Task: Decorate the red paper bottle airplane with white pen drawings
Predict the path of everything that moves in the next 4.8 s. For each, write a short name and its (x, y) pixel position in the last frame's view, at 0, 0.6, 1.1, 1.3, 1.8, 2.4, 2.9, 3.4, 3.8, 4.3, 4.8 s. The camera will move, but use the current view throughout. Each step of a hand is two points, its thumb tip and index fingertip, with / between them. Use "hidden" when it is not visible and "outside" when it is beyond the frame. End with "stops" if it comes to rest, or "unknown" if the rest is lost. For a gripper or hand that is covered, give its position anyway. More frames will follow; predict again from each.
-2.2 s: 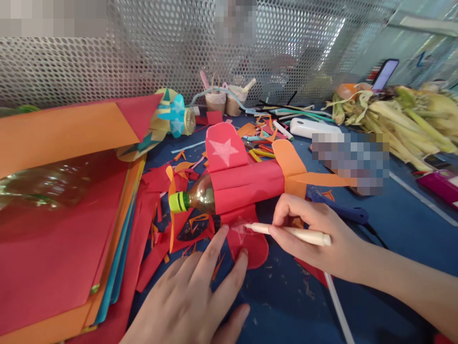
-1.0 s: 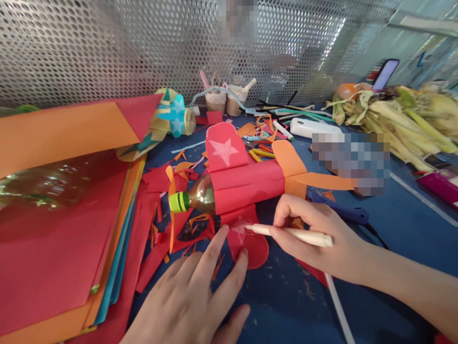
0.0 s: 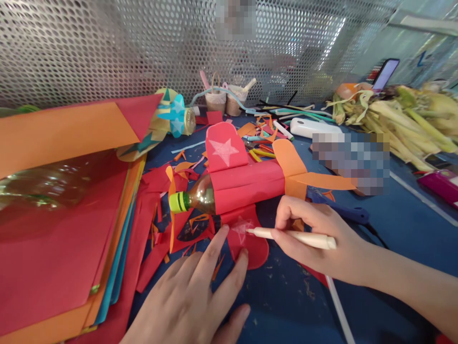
white marker pen: (293, 237) (292, 232) (291, 233) (292, 234) (297, 228) stops
right hand: (271, 233)/(290, 236) (271, 228)/(289, 233) (270, 229)/(289, 234) (272, 229)/(289, 234) (277, 222)/(293, 229) stops

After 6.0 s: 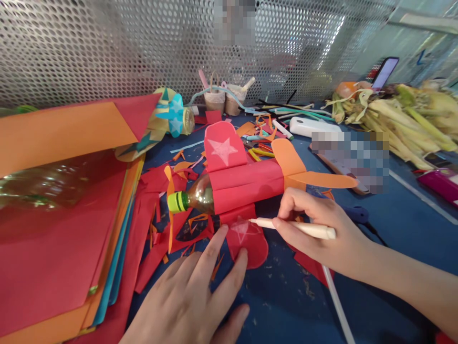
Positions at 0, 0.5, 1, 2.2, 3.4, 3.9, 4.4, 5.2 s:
white marker pen: (293, 226) (305, 232) (287, 237) (284, 238) (288, 238) stops
right hand: (274, 220)/(291, 228) (280, 224)/(297, 234) (266, 237)/(277, 238) (268, 239)/(280, 241) (270, 239)/(284, 241) (268, 235)/(283, 239) stops

